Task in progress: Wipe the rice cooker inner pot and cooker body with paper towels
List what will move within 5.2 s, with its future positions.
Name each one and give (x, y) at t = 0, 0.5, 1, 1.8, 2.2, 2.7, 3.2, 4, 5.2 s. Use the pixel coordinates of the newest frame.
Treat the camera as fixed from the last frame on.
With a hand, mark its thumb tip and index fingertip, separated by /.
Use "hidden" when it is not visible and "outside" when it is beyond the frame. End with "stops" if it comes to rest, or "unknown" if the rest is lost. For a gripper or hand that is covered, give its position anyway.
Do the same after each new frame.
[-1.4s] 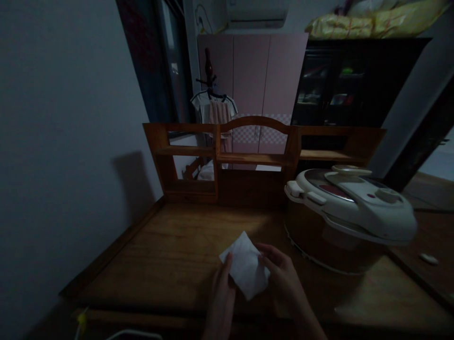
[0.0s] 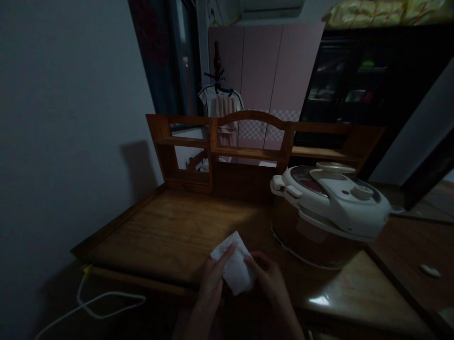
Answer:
flat white paper towel: (236, 263) (234, 266) (236, 265) (244, 263) (249, 265) (246, 263) (240, 261) (245, 263) (245, 264)
left hand: (234, 246)/(233, 247) (229, 244)/(229, 241) (231, 239)/(230, 241) (233, 248)/(237, 240) (239, 260)/(245, 250) (230, 262)/(245, 252) (231, 262)/(239, 251) (230, 264)/(236, 249) (225, 244)/(223, 251)
right hand: (248, 257)/(244, 258) (242, 250)/(240, 254) (242, 247)/(240, 250) (258, 249)/(256, 237) (256, 262)/(261, 241) (265, 264)/(262, 245) (248, 256)/(247, 240) (257, 273)/(260, 249) (289, 247)/(281, 234)

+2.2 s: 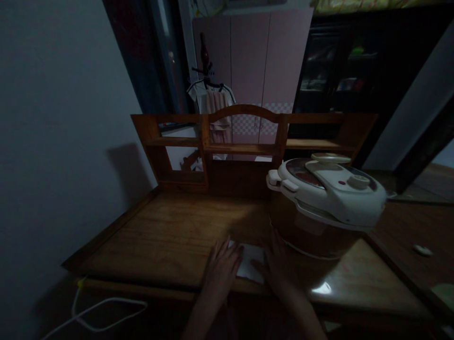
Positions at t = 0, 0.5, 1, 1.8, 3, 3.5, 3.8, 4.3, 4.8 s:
flat white paper towel: (250, 263) (247, 261) (240, 259) (245, 261) (245, 262) (245, 262) (245, 262) (271, 281) (318, 289)
left hand: (239, 259)/(245, 248) (231, 261)/(244, 250) (231, 261)/(238, 249) (231, 263)/(236, 248) (223, 244)/(222, 251) (211, 241)/(210, 254) (227, 236)/(225, 240) (263, 256)/(262, 251) (298, 260)/(296, 256)
right hand: (256, 259)/(260, 237) (265, 260)/(261, 241) (248, 254)/(245, 238) (258, 271)/(260, 245) (288, 243)/(279, 230) unknown

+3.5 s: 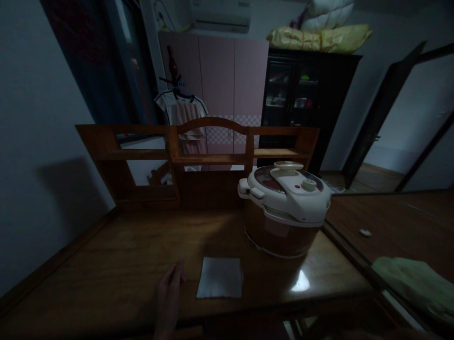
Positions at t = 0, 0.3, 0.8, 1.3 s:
flat white paper towel: (221, 278) (221, 278) (247, 293) (290, 288)
left hand: (181, 262)/(181, 278) (200, 253)/(199, 258) (238, 267)/(238, 262) (272, 264)/(270, 260)

